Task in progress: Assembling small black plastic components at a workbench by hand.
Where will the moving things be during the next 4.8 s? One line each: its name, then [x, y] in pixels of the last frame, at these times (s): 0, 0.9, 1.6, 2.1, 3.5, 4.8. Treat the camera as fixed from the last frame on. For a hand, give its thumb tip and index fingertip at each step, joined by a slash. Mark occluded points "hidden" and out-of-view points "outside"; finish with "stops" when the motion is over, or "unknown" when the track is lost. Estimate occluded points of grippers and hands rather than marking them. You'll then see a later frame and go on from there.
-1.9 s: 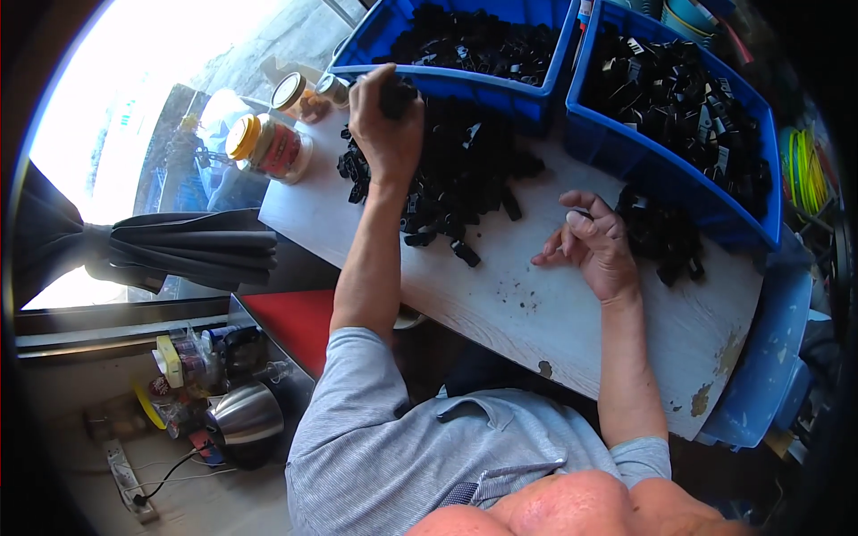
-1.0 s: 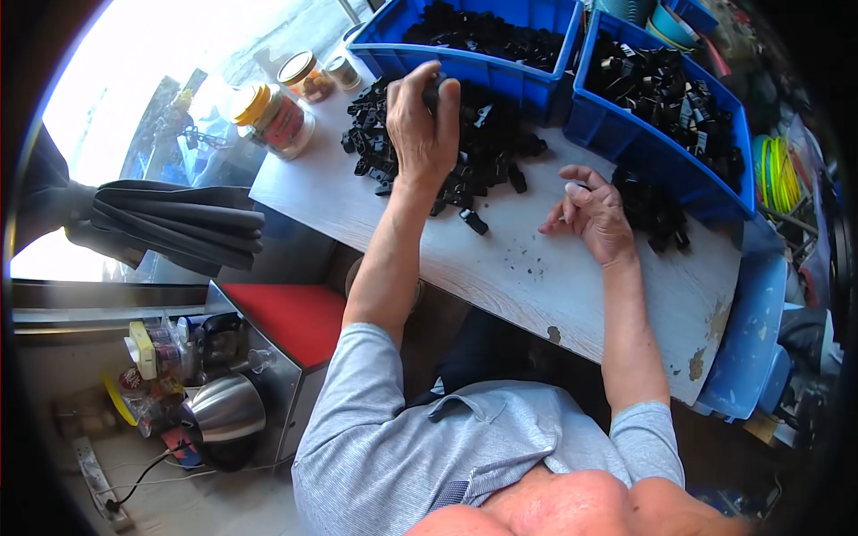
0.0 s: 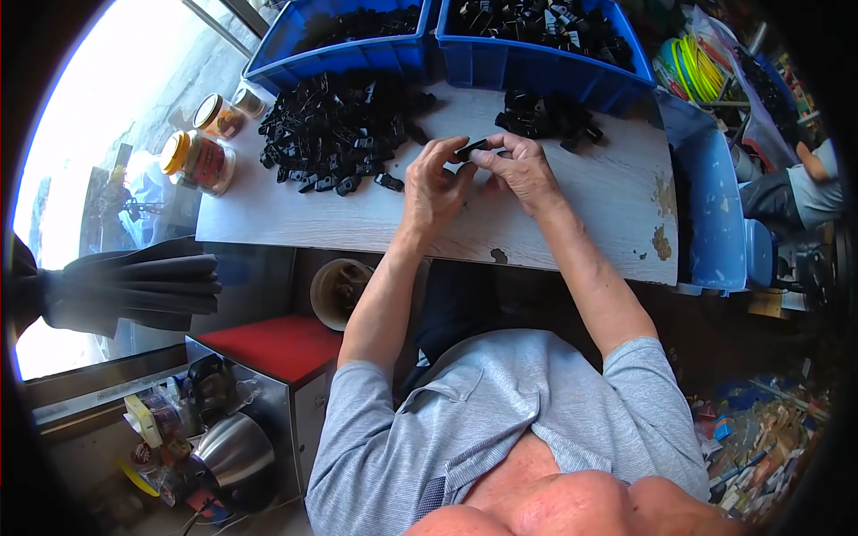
black plastic clip piece: [468, 150] [483, 159] [487, 159] [491, 161] [488, 136] [498, 142]
black plastic clip piece: hidden [544, 121] [524, 169] [526, 166] [539, 151] [507, 152]
left hand: [467, 166]/[468, 142] [475, 172]/[476, 151] [476, 170]/[481, 149] [477, 174]/[484, 153] [481, 144]/[482, 128] [488, 151]/[488, 135]
right hand: [473, 154]/[476, 148] [527, 127]/[540, 112] [527, 161]/[539, 182] [528, 153]/[543, 185] [519, 161]/[540, 144] [512, 162]/[511, 132]

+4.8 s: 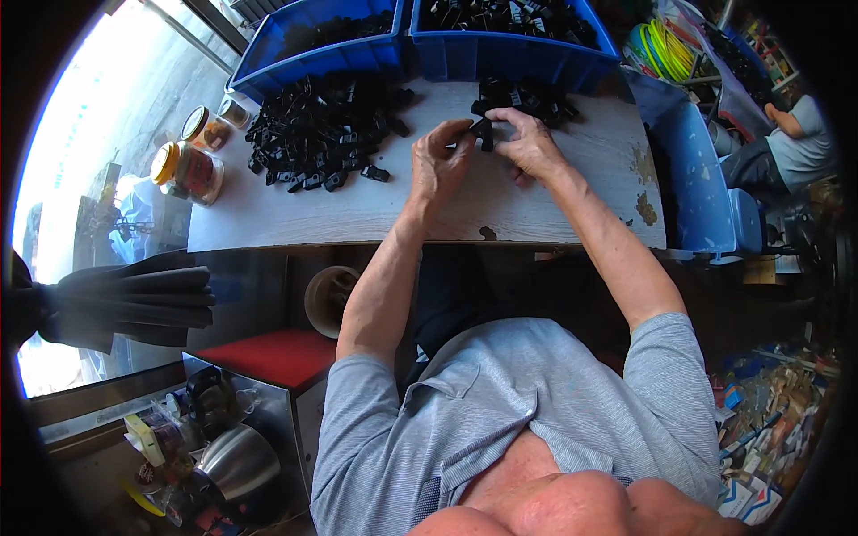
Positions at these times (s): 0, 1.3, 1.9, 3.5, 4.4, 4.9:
black plastic clip piece: [479, 129] [496, 140] [496, 139] hidden hidden hidden
black plastic clip piece: [488, 138] [507, 137] [503, 139] hidden hidden hidden
black plastic clip piece: [375, 173] [375, 173] [375, 173] hidden [411, 159] [408, 153]
black plastic clip piece: hidden hidden hidden hidden [555, 130] [527, 149]
left hand: [469, 137]/[468, 123] [478, 145]/[497, 129] [475, 147]/[492, 132] [423, 180]/[430, 154] [402, 164]/[402, 148] [400, 162]/[399, 148]
right hand: [494, 147]/[490, 119] [503, 150]/[494, 131] [501, 152]/[492, 133] [601, 119]/[607, 123] [560, 128]/[562, 135] [545, 150]/[550, 140]

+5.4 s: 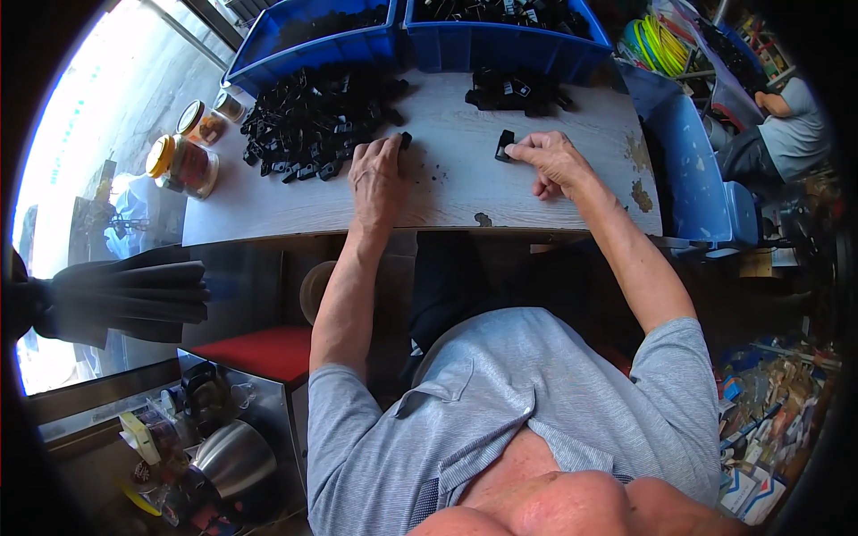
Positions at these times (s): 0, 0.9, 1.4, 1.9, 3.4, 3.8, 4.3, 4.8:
black plastic clip piece: [405, 141] [517, 146] [515, 150] [611, 111] hidden hidden hidden hidden
black plastic clip piece: [505, 146] [525, 143] [522, 148] [614, 115] hidden hidden hidden hidden
black plastic clip piece: hidden hidden hidden [342, 172] [444, 174] [454, 168] [467, 160] [528, 155]
black plastic clip piece: hidden hidden hidden hidden [565, 106] [561, 114] [543, 134] [536, 153]
left hand: [401, 150]/[397, 132] [502, 155]/[516, 139] [497, 168]/[512, 145] [337, 174]/[334, 155] [438, 198]/[447, 183] [438, 206]/[448, 175] [456, 174]/[460, 152] [507, 166]/[527, 146]
right hand: [512, 150]/[517, 153] [517, 157]/[510, 146] [512, 161]/[511, 148] [607, 116]/[613, 116] [560, 120]/[559, 93] [555, 127]/[562, 105] [546, 145]/[549, 132] [528, 166]/[521, 152]

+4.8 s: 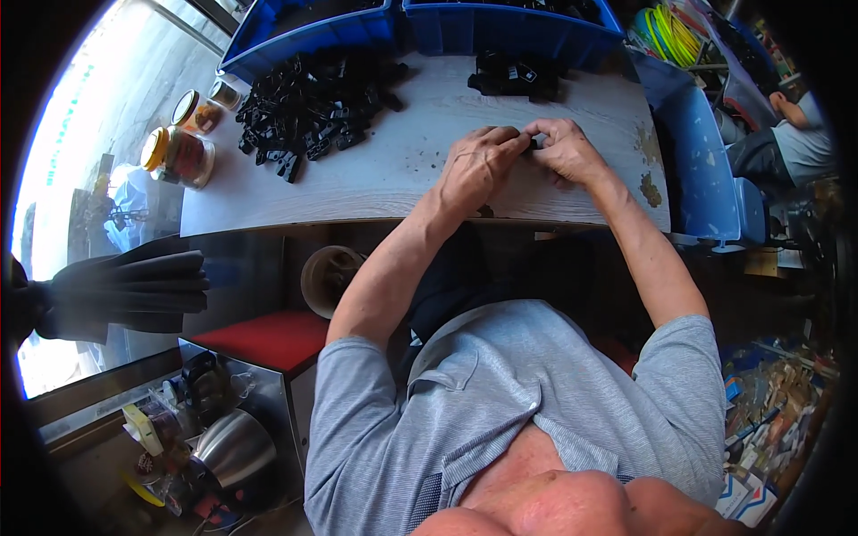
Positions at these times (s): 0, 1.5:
left hand: [507, 155]/[528, 134] [411, 157]/[412, 138]
right hand: [529, 154]/[522, 139] [546, 89]/[552, 91]

